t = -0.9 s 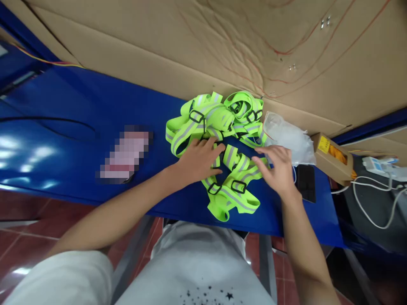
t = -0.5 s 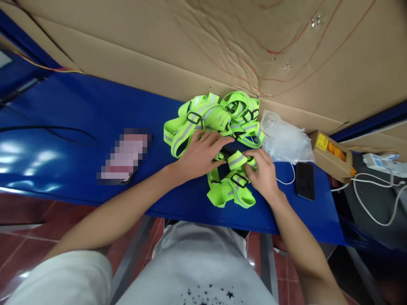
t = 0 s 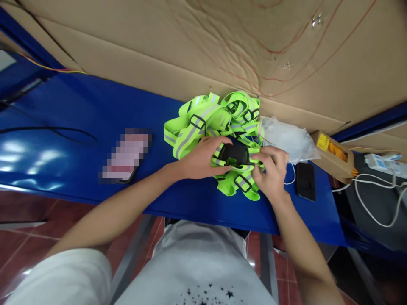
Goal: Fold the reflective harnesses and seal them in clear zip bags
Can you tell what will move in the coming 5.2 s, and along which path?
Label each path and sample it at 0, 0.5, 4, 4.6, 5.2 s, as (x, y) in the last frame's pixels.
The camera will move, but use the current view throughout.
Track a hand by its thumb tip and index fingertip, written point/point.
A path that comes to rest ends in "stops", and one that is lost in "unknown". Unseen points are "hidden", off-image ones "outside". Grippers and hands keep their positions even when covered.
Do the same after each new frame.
neon green reflective harness: (237, 169) (235, 176) (236, 184) (232, 188) (232, 186)
left hand: (229, 166)/(231, 145) (226, 165)/(232, 157) (137, 109)/(127, 79) (224, 161)/(226, 138) (224, 156)/(222, 132)
right hand: (258, 161)/(252, 158) (229, 176)/(233, 150) (355, 173)/(375, 158) (255, 163)/(247, 141) (259, 164)/(255, 135)

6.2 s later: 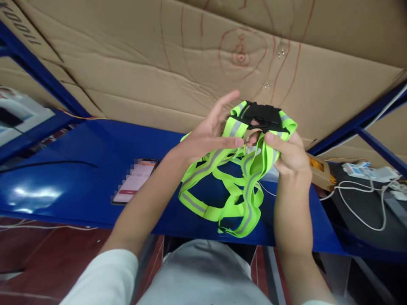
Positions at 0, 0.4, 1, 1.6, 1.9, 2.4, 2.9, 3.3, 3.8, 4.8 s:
neon green reflective harness: (240, 165) (238, 171) (234, 170) (230, 169) (232, 168) (231, 175) (237, 167) (245, 157) (237, 163) (236, 164)
left hand: (254, 145)/(248, 103) (250, 155)/(252, 138) (241, 148)/(244, 136) (244, 150)/(246, 134) (247, 161)/(251, 147) (249, 167)/(253, 156) (252, 161)/(252, 156) (256, 176)/(258, 173) (251, 167)/(253, 162) (249, 176)/(255, 179)
right hand: (260, 135)/(249, 123) (251, 148)/(245, 127) (240, 143)/(238, 132) (235, 140)/(237, 120) (239, 136)/(241, 142) (244, 135)/(244, 133) (238, 135)/(243, 141) (262, 118)/(256, 136) unknown

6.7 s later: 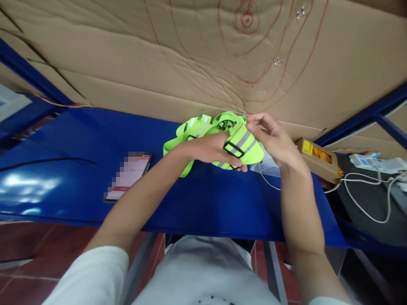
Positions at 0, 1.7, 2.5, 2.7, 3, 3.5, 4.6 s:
neon green reflective harness: (242, 146) (256, 124) (250, 124) (244, 126) (217, 147) (228, 165) (227, 167)
clear zip bag: hidden hidden hidden (284, 157) (275, 157) (267, 157) (239, 135)
left hand: (245, 167)/(249, 164) (245, 142)/(239, 134) (252, 128)/(260, 119) (250, 128)/(250, 123) (223, 145)/(220, 139) (231, 168)/(229, 154) (233, 167)/(229, 157)
right hand: (247, 123)/(245, 123) (261, 110)/(261, 108) (260, 112)/(266, 97) (252, 120)/(260, 107) (259, 133)/(258, 136) (250, 152)/(249, 152) (246, 165)/(239, 161)

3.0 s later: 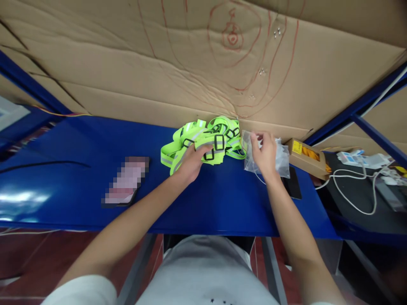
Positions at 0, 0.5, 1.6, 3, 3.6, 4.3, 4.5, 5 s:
neon green reflective harness: (211, 148) (222, 164) (221, 166) (221, 165) (224, 166) (220, 164) (219, 161) (218, 153)
clear zip bag: (266, 156) (259, 156) (232, 137) (221, 128) (226, 129) (226, 117) (229, 121) (231, 128)
left hand: (216, 146)/(214, 141) (225, 167)/(223, 154) (226, 166)/(223, 157) (223, 162)/(219, 147) (223, 161)/(222, 149) (220, 159)/(216, 146) (218, 157)/(215, 144) (218, 156)/(208, 141)
right hand: (250, 135)/(250, 137) (243, 152)/(242, 152) (239, 163)/(232, 160) (232, 157)/(236, 148) (240, 154)/(238, 152) (241, 158)/(239, 158) (239, 162)/(237, 165) (224, 168)/(221, 164)

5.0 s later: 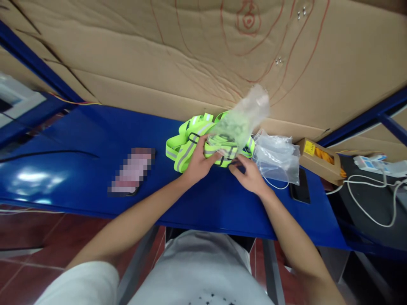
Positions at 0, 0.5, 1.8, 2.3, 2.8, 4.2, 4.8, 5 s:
neon green reflective harness: (224, 149) (224, 154) (226, 145) (217, 142) (221, 152) (216, 185) (217, 189) (220, 191)
clear zip bag: (240, 123) (214, 131) (216, 128) (218, 142) (225, 154) (217, 178) (218, 182) (220, 184)
left hand: (225, 152)/(215, 135) (224, 154)/(221, 146) (227, 153)/(231, 148) (232, 157)/(239, 166) (238, 191)/(242, 184) (218, 155)/(221, 156) (215, 154)/(222, 158) (219, 157)/(225, 161)
right hand: (229, 165)/(227, 161) (222, 168)/(224, 156) (233, 161)/(228, 157) (225, 169)/(218, 168) (228, 179)/(220, 167) (249, 157)/(249, 155) (241, 162)/(244, 166) (241, 162)/(243, 166)

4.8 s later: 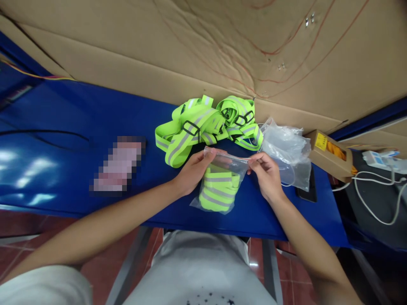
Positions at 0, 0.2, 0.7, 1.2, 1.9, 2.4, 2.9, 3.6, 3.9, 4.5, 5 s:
neon green reflective harness: (219, 190) (222, 192) (227, 197) (231, 204) (232, 213) (234, 218) (235, 217) (236, 222) (237, 223) (195, 131) (140, 104)
clear zip bag: (220, 181) (223, 183) (228, 189) (231, 195) (231, 204) (233, 210) (234, 209) (235, 215) (236, 217) (199, 125) (144, 102)
left hand: (217, 149)/(225, 153) (222, 153)/(229, 157) (229, 163)/(234, 163) (233, 178)/(239, 168) (237, 186)/(240, 182) (238, 189)/(237, 188) (235, 183)/(238, 183) (239, 192)/(240, 193) (239, 192)/(240, 192) (195, 155)/(183, 114) (149, 115)/(136, 97)
right hand: (248, 159)/(250, 163) (248, 159)/(249, 163) (245, 164)/(246, 167) (241, 171)/(242, 171) (239, 179)/(242, 180) (238, 182)/(238, 183) (240, 182)/(241, 183) (234, 184)/(235, 185) (231, 184)/(231, 184) (278, 151)/(269, 146) (243, 166)/(237, 166)

